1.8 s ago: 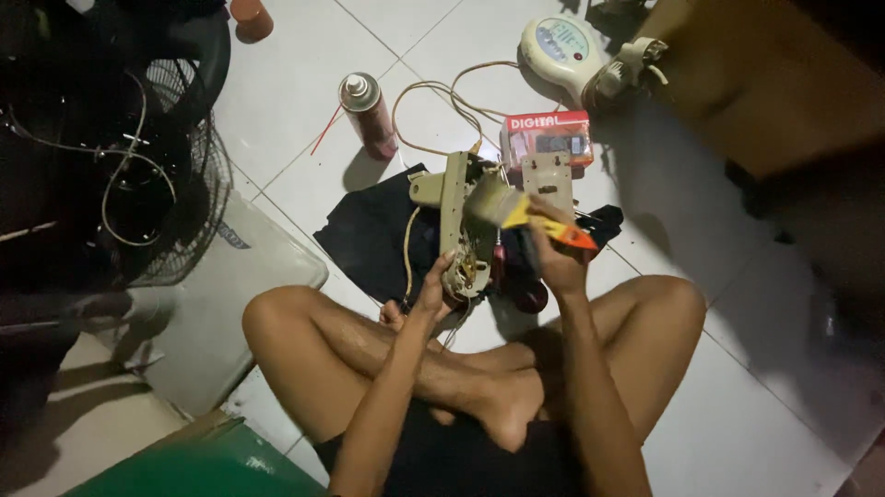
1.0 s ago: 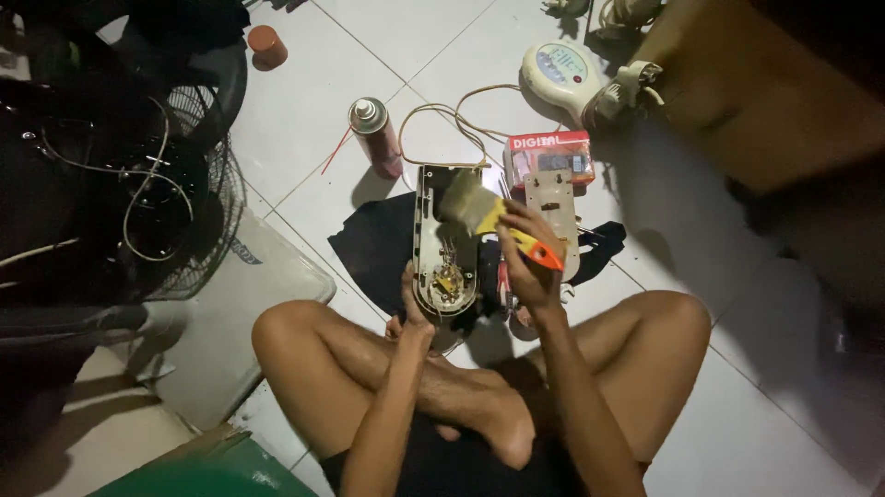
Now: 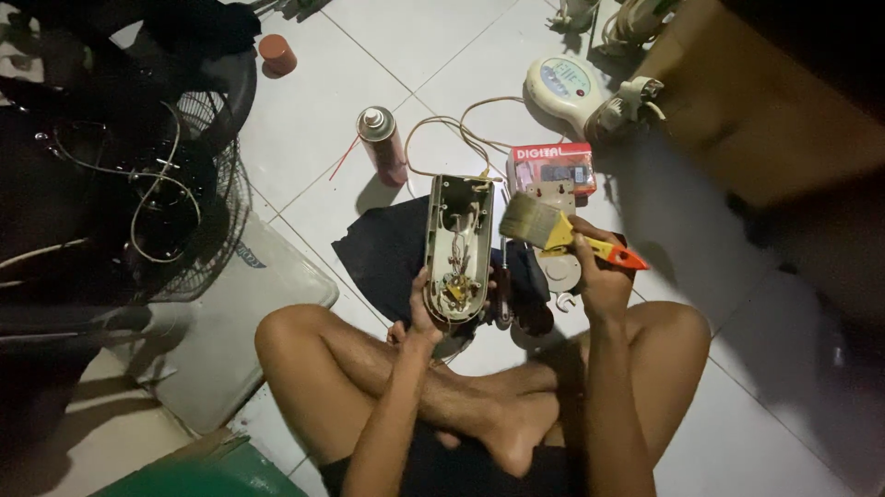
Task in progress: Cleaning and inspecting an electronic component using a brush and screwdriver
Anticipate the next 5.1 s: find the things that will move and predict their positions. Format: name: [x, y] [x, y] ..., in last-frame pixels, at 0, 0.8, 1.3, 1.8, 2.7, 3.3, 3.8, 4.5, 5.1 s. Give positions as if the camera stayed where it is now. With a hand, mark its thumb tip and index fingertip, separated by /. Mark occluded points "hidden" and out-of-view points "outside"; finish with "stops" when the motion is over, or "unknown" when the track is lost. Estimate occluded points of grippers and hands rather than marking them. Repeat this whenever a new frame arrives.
paintbrush with yellow and orange handle: [567, 236] [601, 278] [596, 293] [608, 286] [608, 269] [587, 264] [507, 275] [468, 270] [481, 292]
beige fan base housing with wiring: [459, 250] [501, 251] [527, 252] [527, 252] [527, 252] [476, 249] [452, 239] [440, 245] [439, 243]
left hand: [427, 267]/[460, 254] [472, 277]/[457, 257] [521, 259]/[518, 250] [502, 238]/[501, 237] [549, 294]/[530, 264] [450, 283]/[440, 262] [446, 274]/[450, 268] [439, 270]/[452, 269] [414, 259]/[442, 252]
right hand: [575, 240]/[575, 233] [587, 290]/[585, 285] [567, 297]/[564, 292] [580, 292]/[578, 284] [599, 276]/[593, 274] [563, 274]/[568, 265] [505, 291]/[508, 274] [486, 276]/[485, 265] [498, 301]/[496, 292]

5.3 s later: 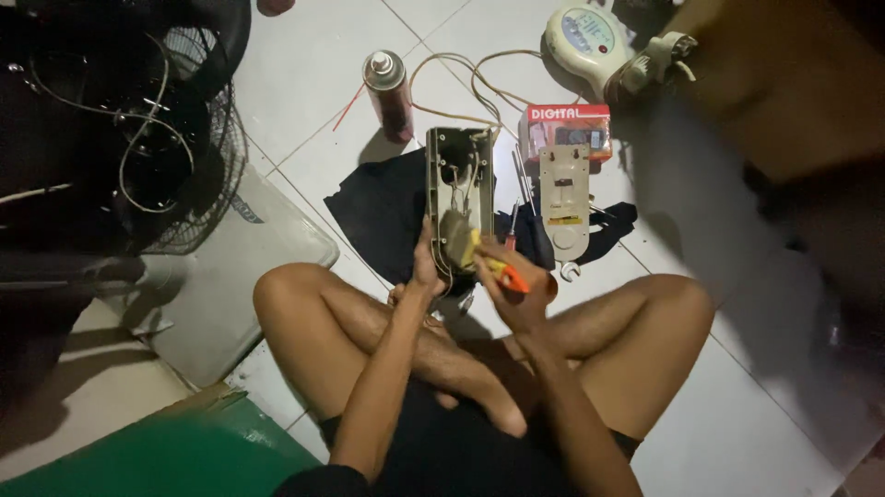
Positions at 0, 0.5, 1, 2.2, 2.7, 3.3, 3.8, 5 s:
paintbrush with yellow and orange handle: [481, 254] [478, 252] [484, 253] [596, 215] [596, 215] [596, 215] [531, 237] [521, 243]
left hand: [426, 216]/[455, 209] [427, 219]/[453, 219] [425, 221]/[451, 224] [407, 213]/[441, 200] [407, 213]/[453, 206] [418, 219]/[451, 209] [411, 216]/[442, 205] [453, 223]/[452, 228]
right hand: [481, 261]/[482, 251] [477, 252]/[475, 245] [482, 265]/[479, 255] [530, 192]/[541, 182] [476, 178]/[477, 154] [505, 147]/[502, 158] [556, 250]/[562, 231] [509, 252]/[509, 236]

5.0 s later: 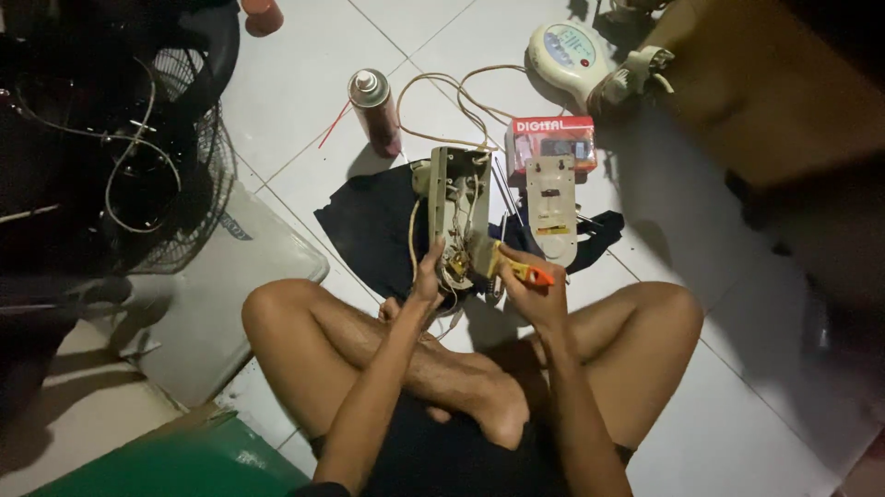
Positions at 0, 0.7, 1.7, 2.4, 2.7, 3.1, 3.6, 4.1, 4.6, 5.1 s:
paintbrush with yellow and orange handle: [505, 264] [494, 268] [508, 267] [591, 260] [605, 246] [570, 262] [549, 276] [506, 274] [520, 273] [466, 290]
beige fan base housing with wiring: [458, 220] [451, 216] [455, 213] [477, 191] [490, 190] [490, 192] [451, 207] [443, 205] [441, 207] [459, 208]
left hand: [443, 234]/[442, 239] [431, 235]/[450, 229] [438, 232]/[427, 236] [492, 242]/[459, 205] [503, 244]/[468, 208] [501, 245]/[469, 207] [438, 236]/[451, 226] [423, 229]/[447, 222] [419, 228]/[447, 222] [433, 235]/[452, 231]
right hand: [500, 262]/[499, 246] [488, 270]/[486, 255] [490, 266]/[503, 264] [561, 258]/[571, 247] [559, 250]/[567, 243] [534, 258]/[539, 251] [520, 279]/[527, 265] [496, 281]/[499, 268] [509, 281]/[508, 269] [465, 303]/[465, 292]

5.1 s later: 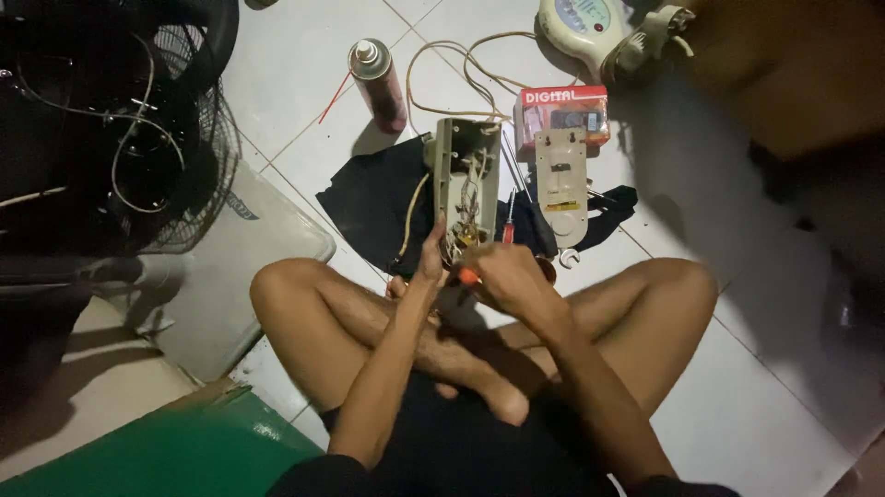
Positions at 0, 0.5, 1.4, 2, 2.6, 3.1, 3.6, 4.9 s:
paintbrush with yellow and orange handle: [467, 271] [475, 253] [511, 245] [504, 263] [545, 238] [554, 225] [528, 184] [547, 224]
beige fan base housing with wiring: [466, 191] [447, 188] [452, 194] [453, 189] [456, 185] [452, 198] [455, 199] [445, 204]
left hand: [440, 218]/[460, 214] [429, 209]/[442, 202] [438, 222]/[444, 212] [460, 223]/[450, 216] [483, 221]/[449, 203] [462, 232]/[458, 228] [445, 222]/[458, 218] [417, 232]/[443, 224]
right hand: [472, 286]/[472, 276] [472, 277]/[481, 265] [509, 253]/[496, 241] [493, 281]/[487, 274] [528, 269]/[518, 252] [528, 248]/[521, 246] [499, 227]/[495, 197] [580, 229]/[596, 231]

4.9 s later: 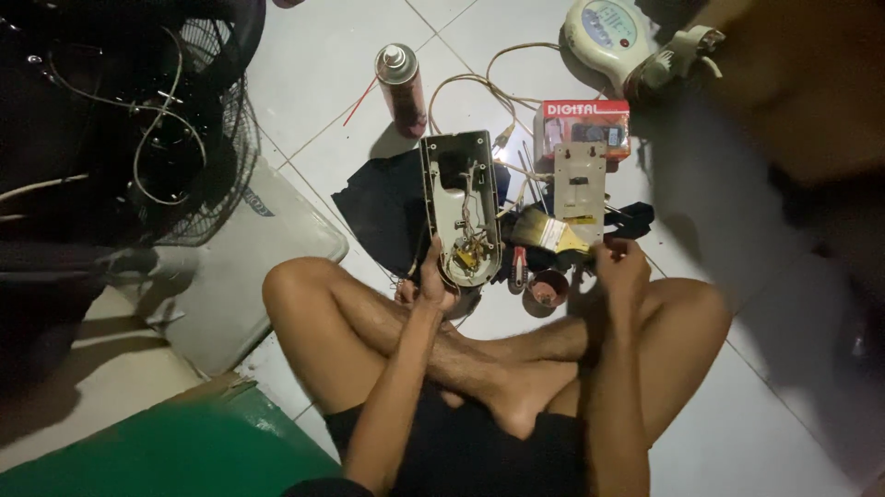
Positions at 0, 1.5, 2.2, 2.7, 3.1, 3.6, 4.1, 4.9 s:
paintbrush with yellow and orange handle: [567, 239] [598, 238] stops
beige fan base housing with wiring: [460, 208] [464, 214] [453, 211] [469, 214] [479, 215] [447, 216] [457, 221] [486, 216]
beige power cord with plug: [487, 83] [492, 89] [506, 109] [509, 110] [512, 111] [514, 112] [515, 111] [527, 102]
left hand: [431, 235]/[457, 228] [436, 241]/[464, 233] [422, 239]/[454, 229] [445, 240]/[462, 235] [462, 262]/[469, 252] [429, 257]/[434, 232] [444, 257]/[443, 228] [498, 250]/[499, 241]
right hand: [596, 242]/[611, 245] [506, 230]/[502, 211] [526, 267]/[520, 246] [508, 258]/[500, 249] [476, 276]/[469, 273] [532, 250]/[525, 239] [491, 261]/[485, 259] [492, 278]/[487, 281]

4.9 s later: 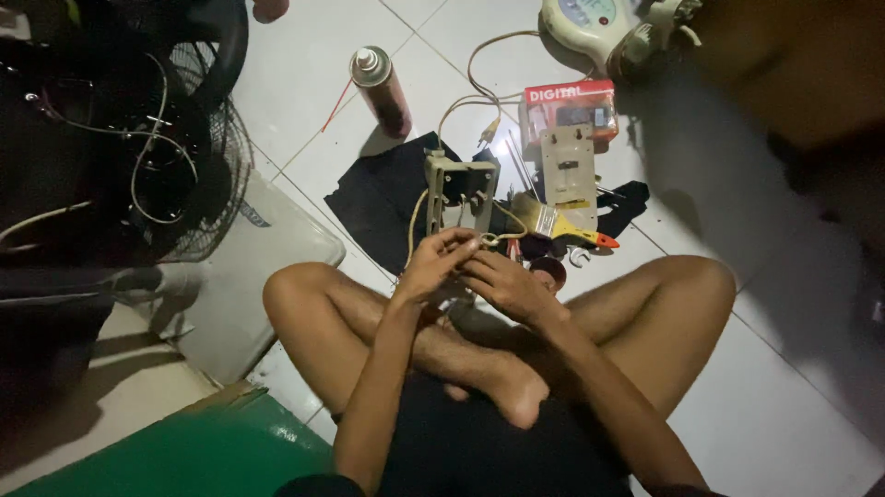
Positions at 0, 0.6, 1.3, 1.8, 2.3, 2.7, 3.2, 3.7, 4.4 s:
beige fan base housing with wiring: [459, 210] [459, 210] [459, 210] [459, 223] [444, 218] [429, 210] [437, 210] [448, 204] [451, 203]
beige power cord with plug: [492, 99] [488, 106] [485, 108] [484, 108] [485, 106] [479, 108] stops
left hand: [476, 248]/[478, 239] [485, 271]/[477, 244] [478, 263]/[474, 248] [462, 255]/[420, 216] [428, 236]/[423, 219] [436, 250]/[426, 232] [435, 255]/[433, 241] [428, 237]/[437, 233] [444, 236]/[445, 228]
right hand: [468, 275]/[465, 278] [508, 252]/[510, 244] [512, 252]/[508, 242] [523, 230]/[521, 226] [530, 185]/[535, 177] [533, 199]/[549, 177] [480, 249]/[478, 226] [447, 266]/[452, 235] [452, 263]/[457, 230]

